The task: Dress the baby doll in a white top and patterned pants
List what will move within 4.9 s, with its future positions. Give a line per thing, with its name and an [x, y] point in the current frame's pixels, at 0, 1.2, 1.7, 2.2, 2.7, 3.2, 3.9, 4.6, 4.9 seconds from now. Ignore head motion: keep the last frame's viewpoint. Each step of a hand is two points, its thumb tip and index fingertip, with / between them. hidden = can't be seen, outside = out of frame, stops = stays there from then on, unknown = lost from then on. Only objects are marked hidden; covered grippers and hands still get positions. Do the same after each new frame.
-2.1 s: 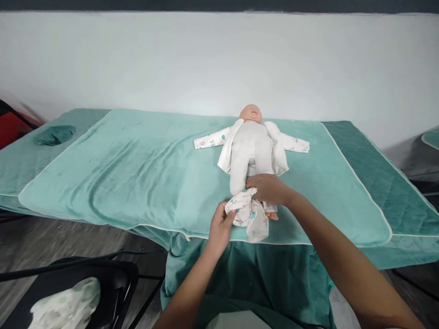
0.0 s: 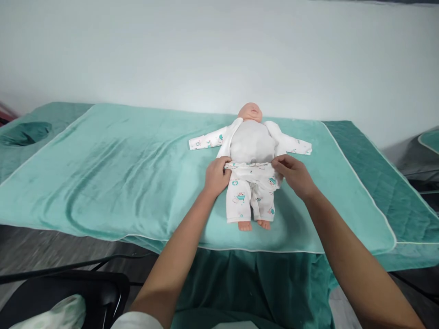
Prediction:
left hand: [226, 170]/[233, 163] [214, 140]/[214, 139] [199, 149]/[192, 148] [194, 159]/[193, 152] [213, 159]/[216, 158] [219, 161]/[220, 164] [233, 175]/[229, 176] [228, 154]/[227, 155] [230, 158]/[230, 160]
right hand: [273, 162]/[272, 166] [285, 146]/[282, 146] [299, 147]/[297, 145] [304, 163]/[309, 154] [296, 162]/[299, 157] [302, 168]/[303, 155] [276, 165]/[273, 154] [269, 176]/[271, 178] [264, 171]/[266, 173]

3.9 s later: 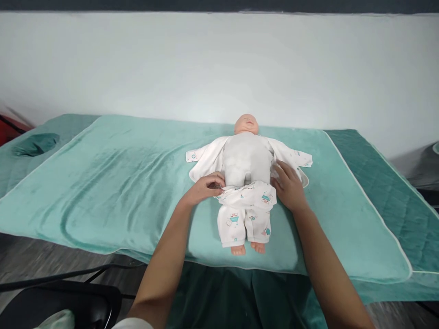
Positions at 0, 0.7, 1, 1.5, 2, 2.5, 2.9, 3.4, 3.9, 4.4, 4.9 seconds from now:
white patterned baby pants: [246, 210] [245, 205] [245, 206] [245, 206] [247, 200] [245, 196] stops
left hand: [226, 191]/[224, 191] [223, 168]/[222, 169] [225, 172]/[225, 174] [220, 171]/[221, 174] [219, 165]/[217, 167] [221, 160]/[219, 161] [221, 161]/[220, 163] [226, 164]/[227, 159] [230, 160]/[232, 160] stops
right hand: [274, 179]/[271, 167] [264, 192]/[267, 194] [259, 187]/[261, 189] [253, 175]/[261, 180] [271, 157]/[273, 161] [267, 165]/[270, 159] [265, 159]/[268, 164] [262, 173]/[266, 169] [259, 165]/[261, 161] [261, 163]/[260, 159] [258, 168]/[261, 162]

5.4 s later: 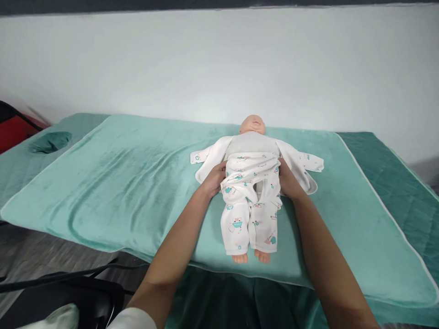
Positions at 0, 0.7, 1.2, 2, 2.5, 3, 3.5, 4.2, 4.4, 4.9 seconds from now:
white patterned baby pants: [251, 199] [251, 200] [251, 199] [250, 200] [250, 199] [251, 192] stops
left hand: [237, 173]/[240, 164] [245, 171]/[241, 162] [236, 166]/[235, 160] [239, 160]/[239, 156] [242, 153]/[236, 155] [236, 144]/[231, 147] [235, 140]/[232, 142] [233, 141]/[236, 145] [233, 143]/[235, 147] [233, 145]/[234, 149]
right hand: [263, 175]/[268, 165] [268, 168]/[274, 170] [272, 166]/[272, 165] [274, 161]/[275, 159] [262, 166]/[270, 166] [266, 143]/[271, 153] [265, 146]/[267, 152] [265, 146]/[265, 148] [265, 147]/[266, 152] [266, 150]/[270, 152]

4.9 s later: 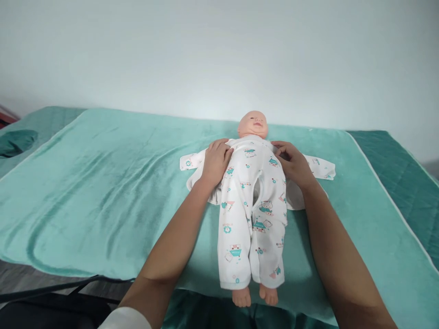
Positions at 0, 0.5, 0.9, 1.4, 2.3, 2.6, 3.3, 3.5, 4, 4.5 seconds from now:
white patterned baby pants: [252, 203] [252, 203] [252, 203] [253, 204] [256, 202] [255, 202] [259, 200] stops
baby doll: [253, 179] [253, 179] [253, 179] [253, 179] [256, 178] [256, 177] [258, 174] stops
left hand: [232, 149]/[232, 153] [227, 154]/[233, 153] [226, 158]/[231, 156] [226, 160]/[230, 162] [228, 177]/[238, 168] [230, 176]/[240, 169] [245, 172]/[246, 163] [247, 170]/[249, 163] [243, 171]/[243, 160] [243, 168]/[243, 161]
right hand: [272, 156]/[276, 159] [272, 157]/[275, 159] [272, 158]/[276, 160] [279, 158]/[281, 164] [275, 166]/[272, 163] [271, 174]/[265, 167] [270, 169]/[265, 161] [272, 167]/[266, 161] [270, 166]/[266, 156] [270, 168]/[267, 163]

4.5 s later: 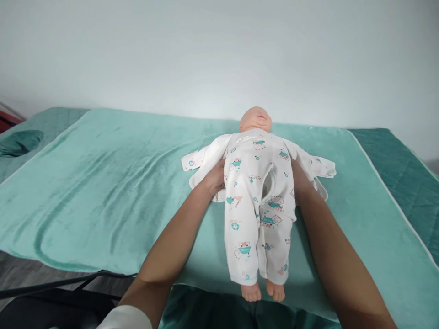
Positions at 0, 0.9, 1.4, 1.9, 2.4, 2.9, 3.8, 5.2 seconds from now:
white patterned baby pants: [259, 198] [257, 198] [258, 195] [256, 196] [255, 201] [253, 197] [258, 205] [257, 217]
left hand: [243, 166]/[242, 159] [240, 158]/[242, 154] [239, 164]/[241, 157] [228, 147]/[232, 144] [259, 143]/[250, 142] [241, 134]/[236, 138] [230, 259]/[235, 246] [235, 293]/[240, 285]
right hand: [269, 166]/[267, 161] [273, 162]/[271, 162] [283, 154]/[282, 151] [267, 141]/[267, 142] [268, 146]/[273, 155] [262, 139]/[266, 145] [286, 269]/[289, 253] [265, 296]/[258, 285]

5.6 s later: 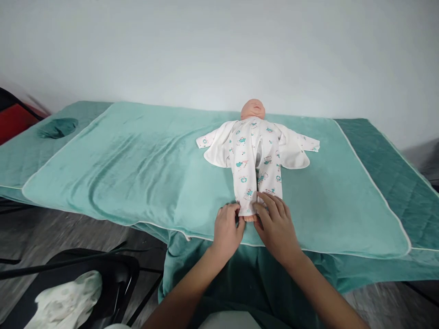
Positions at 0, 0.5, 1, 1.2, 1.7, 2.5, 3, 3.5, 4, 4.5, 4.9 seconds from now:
left hand: [241, 215]/[242, 210] [234, 219]/[237, 215] [227, 177]/[231, 169] [235, 167]/[239, 160] [244, 165]/[245, 152] [251, 162]/[251, 150] [249, 161]/[249, 152] [248, 161]/[249, 153] [234, 171]/[234, 175] [228, 176]/[230, 180] [211, 152]/[207, 149]
right hand: [256, 214]/[251, 207] [259, 218]/[254, 216] [285, 178]/[281, 166] [272, 169]/[268, 159] [266, 169]/[262, 160] [264, 164]/[261, 161] [264, 161]/[260, 159] unknown

